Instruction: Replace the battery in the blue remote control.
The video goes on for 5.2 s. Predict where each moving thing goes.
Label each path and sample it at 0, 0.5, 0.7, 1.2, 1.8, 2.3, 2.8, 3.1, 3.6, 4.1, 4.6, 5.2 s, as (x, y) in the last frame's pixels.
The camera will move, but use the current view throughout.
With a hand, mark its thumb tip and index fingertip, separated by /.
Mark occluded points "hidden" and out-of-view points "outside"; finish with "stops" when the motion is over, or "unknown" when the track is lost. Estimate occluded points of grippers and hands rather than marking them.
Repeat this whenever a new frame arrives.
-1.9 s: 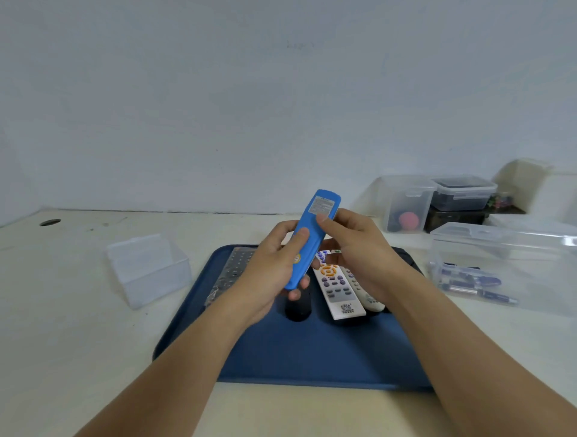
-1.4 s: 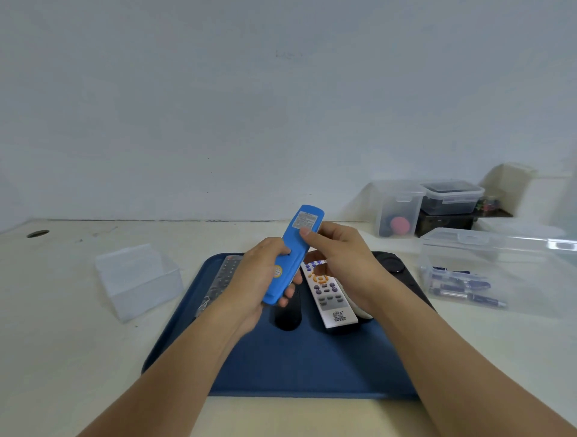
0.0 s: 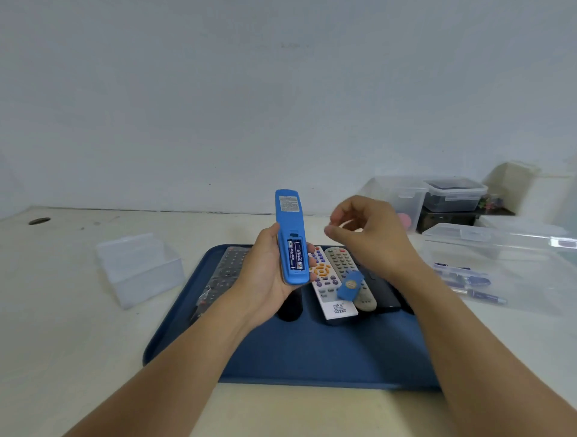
blue remote control: (292, 236) (288, 239) (290, 240) (294, 243) (306, 233) (308, 221) (318, 224) (294, 240) (304, 252) (310, 261) (320, 267) (319, 257)
dark blue battery: (298, 254) (298, 257) hidden hidden hidden (331, 216) (340, 217) (345, 217) (355, 218) hidden hidden hidden
dark blue battery: (292, 255) hidden hidden hidden hidden (313, 235) (304, 224) (291, 205) (309, 214) hidden hidden (337, 222)
left hand: (285, 224)/(309, 232) (280, 225)/(308, 219) (287, 228)/(309, 223) (289, 228)/(314, 228) (309, 216)/(329, 216) (307, 218)/(321, 215) (308, 216)/(306, 220) (296, 207)/(310, 212) (312, 220)/(317, 226) (309, 228)/(318, 237) (319, 231)/(329, 240) (316, 228)/(328, 242)
right hand: (327, 229)/(332, 225) (300, 245)/(292, 241) (301, 240)/(291, 236) (301, 238)/(290, 234) (313, 224)/(304, 220) (334, 207)/(339, 201) (346, 206)/(350, 228) (292, 240)/(294, 270) (326, 218)/(326, 212) (324, 219)/(321, 218) (329, 210)/(320, 208) (341, 216)/(338, 213)

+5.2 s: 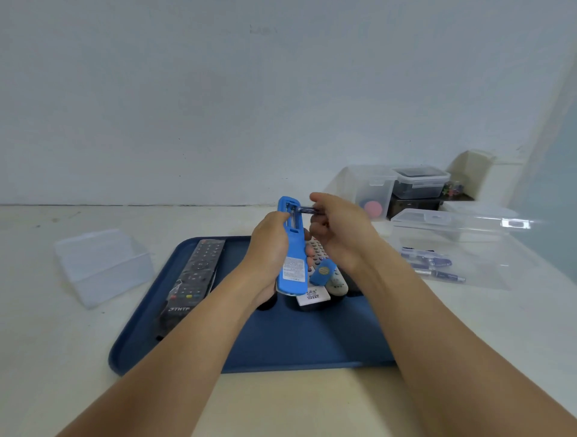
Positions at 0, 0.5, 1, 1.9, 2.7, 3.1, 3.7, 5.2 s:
blue remote control: (292, 246) (312, 258) (310, 261) (28, 286) (46, 286) (54, 286) (167, 243) (287, 264)
dark blue battery: (309, 211) (451, 246) hidden hidden hidden hidden hidden hidden
dark blue battery: hidden hidden hidden hidden (91, 291) (90, 252) (211, 232) (297, 224)
dark blue battery: hidden hidden hidden hidden (102, 290) (98, 244) (218, 221) (311, 207)
left hand: (288, 217)/(301, 231) (311, 226)/(332, 249) (309, 230)/(326, 253) (50, 251)/(50, 257) (80, 286)/(66, 255) (78, 274)/(64, 253) (155, 203)/(176, 224) (304, 222)/(300, 239)
right hand: (313, 205)/(310, 202) (445, 245)/(444, 237) (531, 172)/(476, 183) (152, 273)/(116, 261) (155, 272)/(142, 272) (106, 250)/(103, 257) (214, 225)/(210, 220) (289, 197)/(309, 211)

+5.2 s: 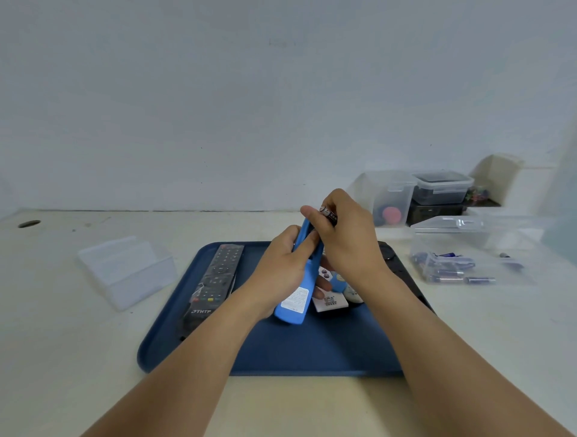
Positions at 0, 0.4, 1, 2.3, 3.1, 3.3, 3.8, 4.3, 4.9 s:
blue remote control: (305, 270) (303, 273) (307, 271) (286, 256) (287, 256) (286, 256) (306, 264) (293, 262) (295, 259)
blue battery cover: (338, 282) (338, 282) (338, 282) (338, 282) (338, 282) (338, 282) (338, 282) (341, 277) (331, 217)
dark blue battery: (315, 231) (313, 230) hidden (283, 226) (279, 226) (279, 225) (301, 228) stops
dark blue battery: (328, 214) (337, 208) (333, 210) (320, 217) (291, 221) (285, 227) (306, 228) stops
left hand: (322, 229)/(317, 246) (319, 229)/(317, 248) (319, 227)/(315, 243) (283, 212)/(293, 232) (265, 207)/(295, 228) (272, 214)/(293, 230) (311, 237)/(316, 229) (300, 239)/(306, 229) (292, 218)/(315, 241)
right hand: (306, 204)/(327, 218) (308, 201)/(331, 221) (305, 204)/(323, 218) (301, 195)/(290, 215) (301, 211)/(300, 219) (286, 235)/(289, 240) (308, 225)/(315, 227) (336, 284)/(333, 262) (331, 223)/(331, 223)

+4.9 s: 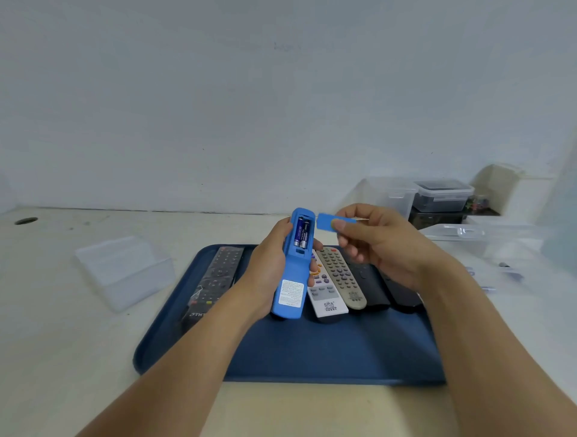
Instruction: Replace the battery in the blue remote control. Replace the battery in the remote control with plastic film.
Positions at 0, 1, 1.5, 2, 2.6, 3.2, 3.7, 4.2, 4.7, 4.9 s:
blue remote control: (296, 263) (299, 260) (299, 267) (276, 233) (241, 277) (245, 279) (260, 303) stops
blue battery cover: (334, 223) (306, 222) (309, 231) (284, 223) hidden hidden hidden hidden hidden hidden
black remote in plastic film: (214, 284) (214, 284) (214, 284) (214, 284) (211, 295) (216, 280) (259, 219) (277, 232) (285, 234) (293, 236)
black battery cover: hidden hidden hidden hidden hidden hidden (279, 244) (282, 260) (289, 263) (293, 266)
left hand: (293, 222)/(317, 246) (322, 229)/(318, 226) (319, 239)/(322, 229) (270, 207)/(261, 209) (230, 285)/(212, 278) (240, 258)/(219, 270) (262, 209)/(275, 205) (269, 222)/(290, 227) (278, 225)/(299, 230) (282, 227)/(304, 230)
right hand: (333, 228)/(333, 228) (306, 229)/(309, 242) (308, 230)/(317, 245) (302, 208)/(307, 203) (253, 295)/(253, 285) (240, 300)/(255, 291) (279, 226)/(272, 245) (280, 240)/(276, 238) (285, 234)/(285, 240) (292, 233)/(295, 241)

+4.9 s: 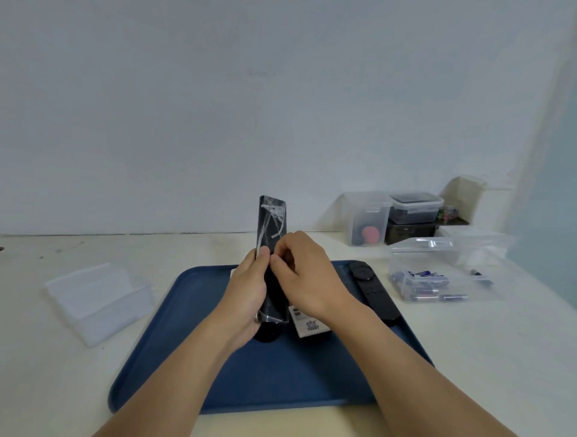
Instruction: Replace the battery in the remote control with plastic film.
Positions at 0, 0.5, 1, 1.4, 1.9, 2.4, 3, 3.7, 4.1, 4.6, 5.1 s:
black remote in plastic film: (272, 259) (257, 253) (261, 251) (258, 251) (267, 257) (266, 258) (261, 253) (302, 252) (256, 245) (257, 310) (263, 317)
black battery cover: (274, 288) (328, 262) (300, 306) stops
dark blue battery: hidden (266, 274) (271, 274) (271, 275) (279, 284) (274, 283) hidden hidden hidden (316, 248) (314, 252)
dark blue battery: hidden (260, 275) (264, 274) (266, 276) (274, 285) (270, 285) (271, 276) (284, 263) (217, 238) (279, 256) (283, 263)
left hand: (263, 248)/(285, 249) (265, 256)/(271, 252) (256, 243)/(283, 253) (263, 253)/(279, 255) (273, 265)/(279, 259) (271, 263)/(276, 259) (267, 255)/(274, 250) (292, 278)/(287, 242) (229, 227)/(245, 231) (272, 238)/(294, 266) (278, 244)/(296, 268)
right hand: (273, 254)/(276, 262) (334, 237)/(335, 246) (295, 244)/(295, 238) (277, 264)/(271, 259) (282, 265)/(268, 261) (282, 263)/(266, 258) (274, 258)/(274, 256) (320, 217)/(329, 232) (276, 244)/(295, 258) (287, 246)/(286, 242) (290, 250)/(290, 251)

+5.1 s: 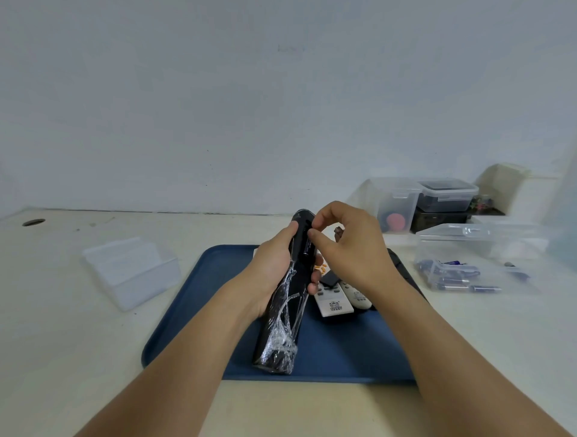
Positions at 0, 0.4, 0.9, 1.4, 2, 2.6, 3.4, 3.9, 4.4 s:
black remote in plastic film: (288, 292) (289, 293) (295, 293) (311, 293) (310, 300) (212, 271) (76, 302) (91, 303) (105, 298)
frosted plastic box with lid: (132, 272) (132, 272) (132, 272) (132, 272) (132, 272) (132, 272) (151, 251) (153, 245) (155, 244)
dark blue battery: (339, 233) (326, 232) (331, 240) hidden hidden hidden hidden hidden hidden
dark blue battery: (307, 243) (325, 241) (347, 238) (370, 236) (507, 250) hidden hidden hidden hidden
left hand: (302, 224)/(319, 248) (298, 225)/(319, 248) (294, 229)/(322, 254) (303, 227)/(335, 247) (309, 232)/(341, 253) (220, 209)/(236, 224) (86, 236)/(121, 238) (98, 242)/(121, 247) (114, 243)/(114, 255)
right hand: (314, 230)/(315, 231) (307, 233)/(306, 232) (306, 245)/(307, 234) (355, 230)/(355, 219) outside/(532, 219) (261, 226)/(250, 232) (173, 271)/(153, 264) (147, 283)/(146, 280) (163, 283)/(151, 282)

